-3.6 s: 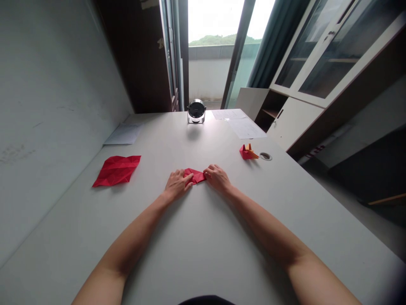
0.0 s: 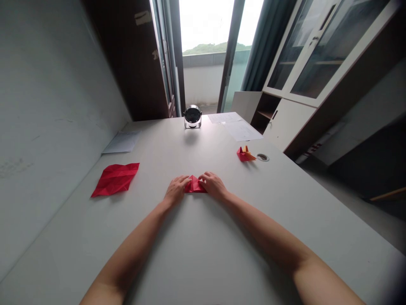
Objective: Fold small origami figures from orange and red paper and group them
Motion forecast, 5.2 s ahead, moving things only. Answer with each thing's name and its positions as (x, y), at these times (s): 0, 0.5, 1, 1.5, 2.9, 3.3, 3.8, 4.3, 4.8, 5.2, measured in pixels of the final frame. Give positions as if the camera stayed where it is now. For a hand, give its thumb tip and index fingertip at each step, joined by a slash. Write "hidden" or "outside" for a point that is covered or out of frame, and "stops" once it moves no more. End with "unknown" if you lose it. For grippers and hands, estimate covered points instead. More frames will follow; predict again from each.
left hand: (185, 185)/(192, 181) (186, 189)/(196, 182) (190, 189)/(196, 184) (192, 189)/(195, 191) (186, 184)/(189, 178) stops

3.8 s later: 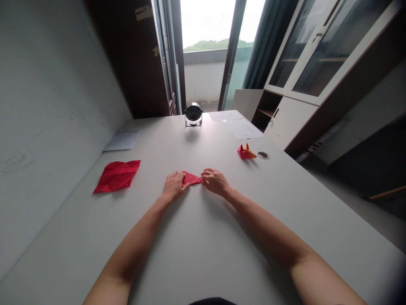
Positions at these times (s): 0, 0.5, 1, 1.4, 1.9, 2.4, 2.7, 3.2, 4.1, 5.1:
left hand: (190, 183)/(187, 175) (189, 185)/(187, 175) (189, 182)/(187, 175) (189, 184)/(187, 174) (189, 185)/(190, 176) (188, 184)/(190, 177) (189, 186)/(190, 177) (189, 184)/(191, 178) (187, 184)/(188, 186) (191, 182)/(190, 186)
right hand: (202, 179)/(202, 182) (204, 178)/(205, 179) (201, 181)/(199, 178) (200, 181)/(199, 179) (200, 183)/(198, 179) (200, 182)/(197, 178) (200, 182)/(197, 179) (200, 183)/(197, 179) (196, 187)/(193, 184) (194, 186)/(194, 185)

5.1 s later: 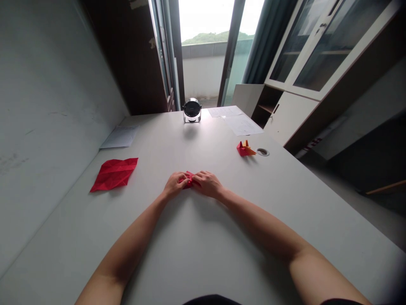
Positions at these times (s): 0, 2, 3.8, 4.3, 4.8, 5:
left hand: (189, 180)/(188, 184) (191, 176)/(188, 166) unknown
right hand: (193, 183)/(193, 182) (194, 178)/(197, 177) (197, 175)/(198, 174) (196, 177)/(196, 177) (195, 178)/(193, 178) (198, 176)/(196, 177)

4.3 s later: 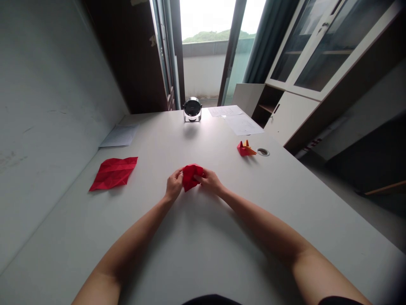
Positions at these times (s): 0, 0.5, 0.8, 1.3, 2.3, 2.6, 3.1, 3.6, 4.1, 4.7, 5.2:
left hand: (184, 173)/(186, 168) (188, 174)/(190, 166) (187, 174)/(190, 167) (184, 173)/(187, 166) (185, 178)/(187, 173) (188, 184)/(193, 175) (189, 185)/(190, 172) (190, 187)/(191, 177) (191, 188)/(189, 175) (192, 187)/(191, 172) (189, 188)/(189, 172)
right hand: (195, 176)/(196, 176) (195, 178)/(193, 178) (198, 175)/(196, 177) (198, 174)/(199, 176) (203, 174)/(198, 173) (202, 176)/(196, 176) (196, 180)/(191, 177) (200, 180)/(194, 181) (198, 182)/(195, 182) stops

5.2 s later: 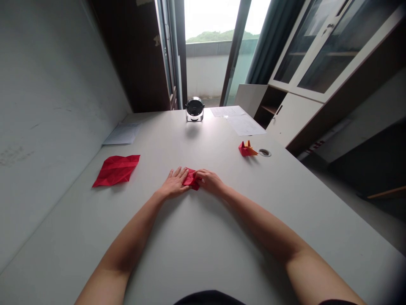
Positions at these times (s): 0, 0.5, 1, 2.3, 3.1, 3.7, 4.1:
left hand: (191, 186)/(190, 171) (186, 180)/(189, 178) (187, 184)/(189, 179) (189, 183)/(190, 176) (189, 179)/(188, 175) (188, 178)/(188, 178) (190, 179)/(189, 174)
right hand: (198, 181)/(196, 181) (199, 178)/(197, 179) (199, 175)/(199, 177) (199, 174)/(198, 177) (197, 177)/(198, 175) (198, 174)/(198, 175) (197, 175)/(198, 170)

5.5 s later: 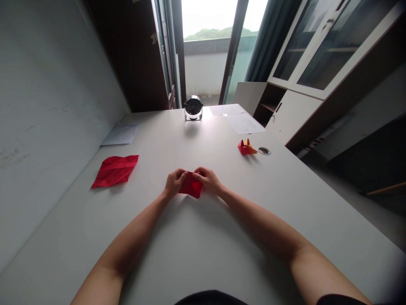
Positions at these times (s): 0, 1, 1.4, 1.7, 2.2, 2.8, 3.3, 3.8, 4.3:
folded red origami paper: (191, 185) (192, 164) (188, 165) (186, 170) (189, 169) (192, 169) (192, 171) (188, 182) (188, 180)
left hand: (188, 173)/(188, 177) (183, 169)/(183, 171) (184, 171)/(186, 172) (183, 170)/(182, 165) (186, 172)/(183, 167) (188, 173)/(187, 170) (189, 175)/(189, 168) (189, 174)/(188, 178) (185, 171)/(185, 176)

